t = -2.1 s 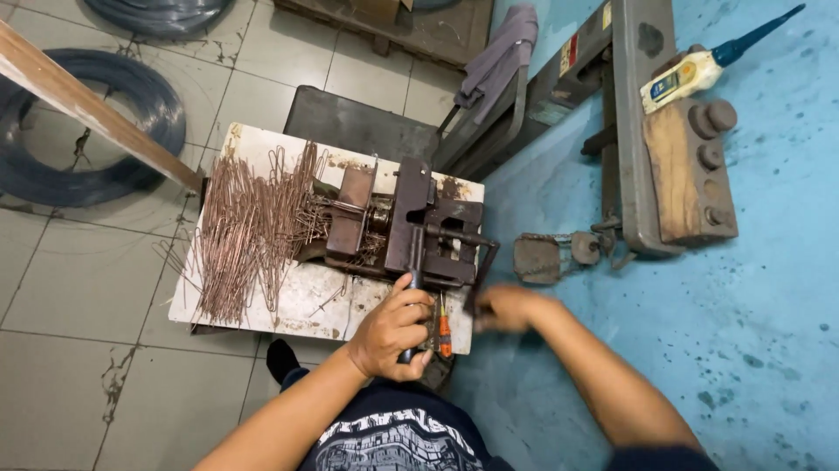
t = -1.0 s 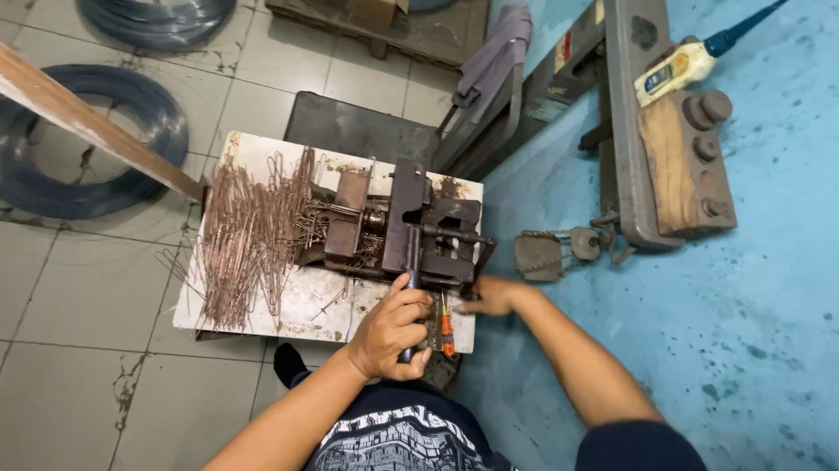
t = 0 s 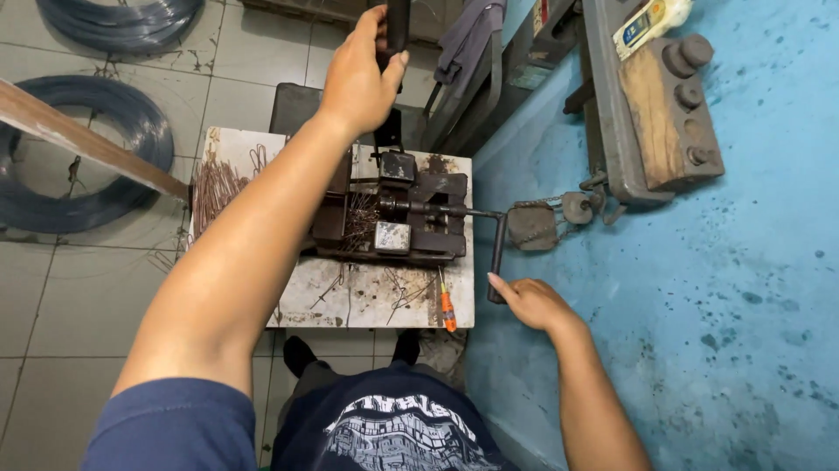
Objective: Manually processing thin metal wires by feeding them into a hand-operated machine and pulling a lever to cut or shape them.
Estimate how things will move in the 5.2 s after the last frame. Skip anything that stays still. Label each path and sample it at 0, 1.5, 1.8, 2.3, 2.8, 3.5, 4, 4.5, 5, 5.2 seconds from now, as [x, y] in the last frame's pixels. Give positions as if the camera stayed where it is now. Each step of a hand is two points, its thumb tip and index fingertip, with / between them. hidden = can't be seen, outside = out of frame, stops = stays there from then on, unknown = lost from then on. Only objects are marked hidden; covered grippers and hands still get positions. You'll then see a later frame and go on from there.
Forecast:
metal crank handle: [499, 242] [479, 215] [479, 215] [479, 215] [479, 215] [479, 215] [501, 216] [474, 211] [476, 236] [476, 239]
U-shaped copper wire: hidden [243, 194] [257, 177] [341, 213] [367, 200] [338, 193] [340, 193] [334, 191] stops
left hand: [401, 55]/[386, 13] [243, 193]/[236, 195] [239, 159]/[237, 148] [309, 192]/[296, 189] [339, 216]/[339, 192] [354, 222]/[352, 205] [354, 227]/[351, 199] [347, 232]/[356, 181] [362, 193]/[355, 155] [397, 29]/outside
right hand: [489, 277]/[516, 304] [461, 272]/[479, 255] [434, 272]/[435, 262] [397, 248]/[396, 242] [420, 205]/[423, 205] [349, 276]/[352, 273] [496, 239]/[506, 210] [469, 234]/[471, 220] [469, 289]/[469, 259] [467, 309]/[472, 283]

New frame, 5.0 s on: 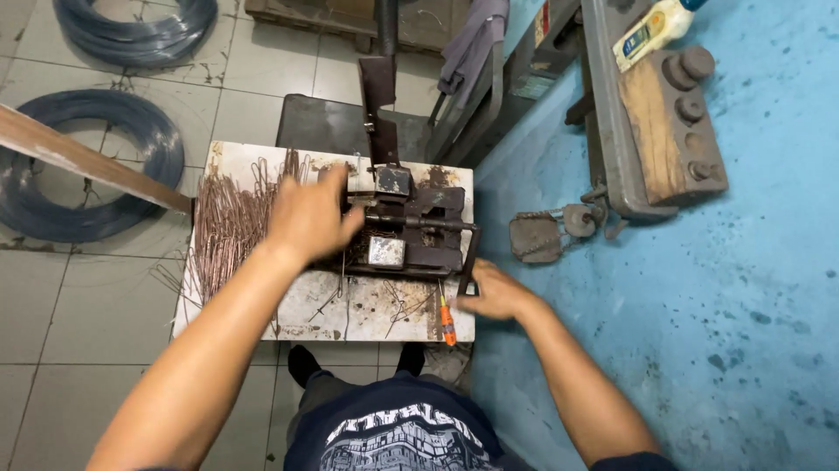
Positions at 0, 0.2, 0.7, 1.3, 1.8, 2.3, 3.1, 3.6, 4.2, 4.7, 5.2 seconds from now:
hinged metal lever with black handle: [381, 69] [381, 69] [387, 201] [398, 249] [396, 248] [399, 249] [399, 245] [398, 246] [397, 245] [400, 245] [392, 238]
metal crank handle: [471, 254] [472, 256] [498, 221] [465, 244] [473, 183] [465, 245] [463, 229] [465, 226] [482, 177] [472, 246] [468, 292]
left hand: [355, 211]/[349, 173] [385, 51]/[356, 12] [437, 253]/[413, 255] [420, 351]/[403, 331] [410, 346]/[401, 334] [408, 348]/[398, 335] [407, 344]/[400, 332] [407, 345]/[399, 334] [414, 343]/[404, 334] [421, 345]/[407, 331] [425, 337]/[409, 321]
right hand: [466, 306]/[467, 275] [464, 325]/[471, 298] [542, 232]/[544, 208] [466, 296]/[469, 284] [503, 157]/[503, 141] [514, 317]/[516, 305] [521, 295]/[519, 289] [466, 255]/[477, 257] [509, 148]/[514, 133] [468, 289]/[480, 287] [471, 316]/[497, 331]

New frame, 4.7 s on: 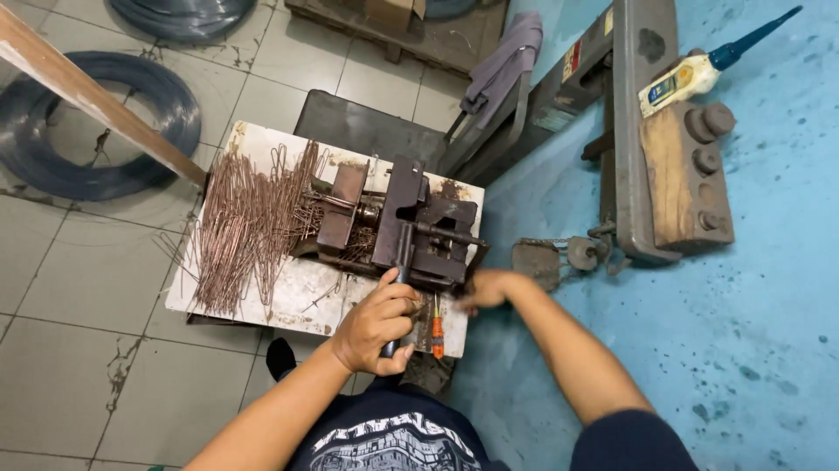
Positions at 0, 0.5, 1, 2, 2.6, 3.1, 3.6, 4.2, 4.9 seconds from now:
hinged metal lever with black handle: [405, 247] [399, 240] [428, 98] [414, 77] stops
metal crank handle: [477, 258] [472, 330] [469, 310] [467, 260] [468, 246] stops
U-shaped copper wire: hidden hidden hidden hidden hidden [267, 166] [347, 242] [373, 214] [348, 203]
left hand: [414, 347]/[401, 332] [420, 338]/[406, 322] [461, 99]/[453, 59] [262, 217]/[256, 206] [248, 202]/[254, 206] [266, 180]/[263, 167] [308, 209]/[310, 198] [319, 220]/[322, 202] [361, 234]/[360, 216]
right hand: [462, 302]/[474, 302] [465, 328]/[488, 347] [475, 322]/[485, 326] [461, 297]/[472, 301] [462, 297]/[471, 298] [459, 298]/[474, 287] [385, 281]/[383, 271] [428, 231]/[431, 231] [363, 262]/[366, 261]

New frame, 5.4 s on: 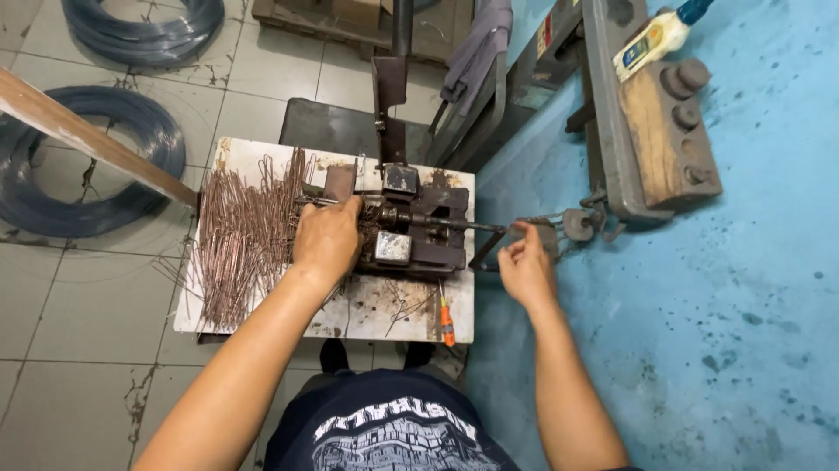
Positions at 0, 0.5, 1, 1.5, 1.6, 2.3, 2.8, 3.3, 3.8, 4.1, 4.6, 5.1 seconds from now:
hinged metal lever with black handle: [395, 69] [395, 69] [395, 69] [392, 67] [398, 63] [404, 243] stops
metal crank handle: [494, 241] [485, 233] [484, 245] [476, 258] [479, 255] [486, 191] [468, 256] [477, 198] [488, 231] [477, 195] [493, 223] [478, 232]
left hand: [353, 236]/[356, 209] [346, 234]/[359, 195] [351, 238]/[363, 195] outside outside [432, 336]/[415, 330] [427, 336]/[411, 331] [425, 330]/[413, 330] [416, 330]/[408, 333] stops
right hand: [500, 253]/[511, 228] [473, 247]/[476, 241] [476, 278]/[475, 261] [473, 313]/[472, 289] [480, 320]/[478, 298] [500, 160]/[502, 146] [491, 325]/[489, 312] [486, 179]/[485, 171] [538, 280]/[532, 269] [488, 177]/[488, 170] [540, 262]/[537, 257] [471, 269]/[484, 270]

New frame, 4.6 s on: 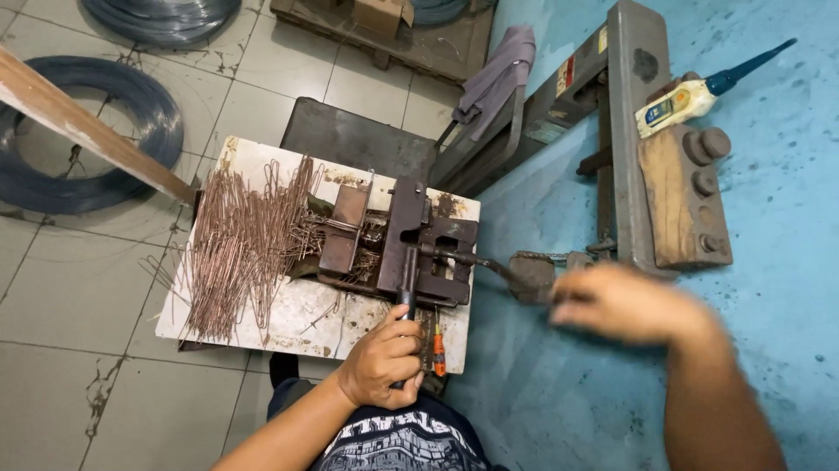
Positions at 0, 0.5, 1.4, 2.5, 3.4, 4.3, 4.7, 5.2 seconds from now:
hinged metal lever with black handle: [410, 273] [411, 272] [412, 273] [428, 108] [419, 96] stops
metal crank handle: [511, 277] [482, 269] [484, 252] [510, 313] [494, 279] stops
U-shaped copper wire: hidden hidden hidden hidden [221, 246] [258, 190] [356, 245] [382, 237]
left hand: [415, 373]/[408, 375] [418, 374]/[408, 373] [423, 370]/[413, 371] [445, 105]/[437, 75] [227, 255]/[221, 240] [244, 184]/[240, 174] [330, 225]/[318, 213] [338, 241]/[339, 224]
right hand: [550, 316]/[545, 308] [469, 302]/[482, 304] [489, 239]/[483, 230] [482, 351]/[499, 341] [458, 326]/[482, 312] [457, 327]/[467, 313] [400, 290]/[398, 282] [430, 248]/[428, 250]

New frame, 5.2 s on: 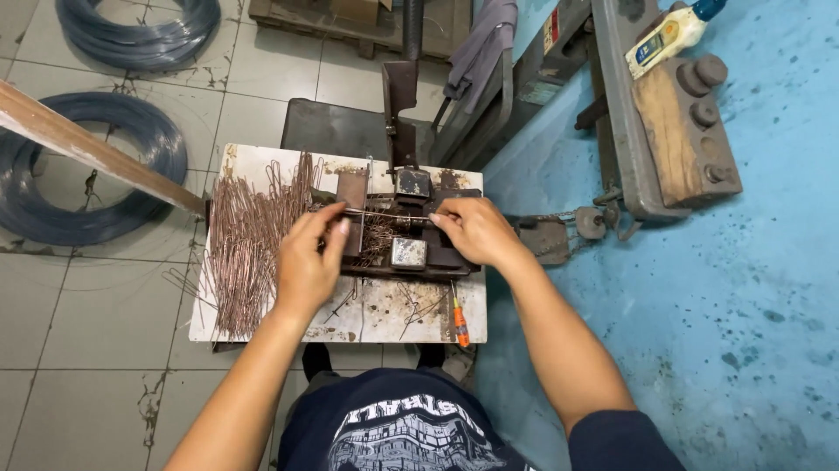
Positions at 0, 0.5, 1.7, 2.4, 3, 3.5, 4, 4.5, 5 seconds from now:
hinged metal lever with black handle: [405, 72] [405, 72] [405, 72] [405, 72] [416, 196] [420, 247] stops
metal crank handle: [511, 229] [511, 229] [496, 230] [499, 260] [548, 219] [495, 232] [519, 245] [494, 232] [515, 180]
U-shaped copper wire: [389, 216] [385, 218] [346, 209] stops
left hand: [347, 225]/[346, 209] [384, 242]/[376, 219] [367, 246]/[383, 192] [415, 92]/[394, 58] [482, 247]/[460, 247] [459, 342]/[439, 330] [446, 342]/[434, 332] stops
right hand: [438, 220]/[435, 222] [418, 235]/[418, 237] [492, 241]/[489, 211] [483, 324]/[485, 295] [573, 227]/[572, 204] [484, 257]/[483, 243] [559, 291]/[545, 283] [495, 251]/[488, 257] [544, 160]/[544, 149]

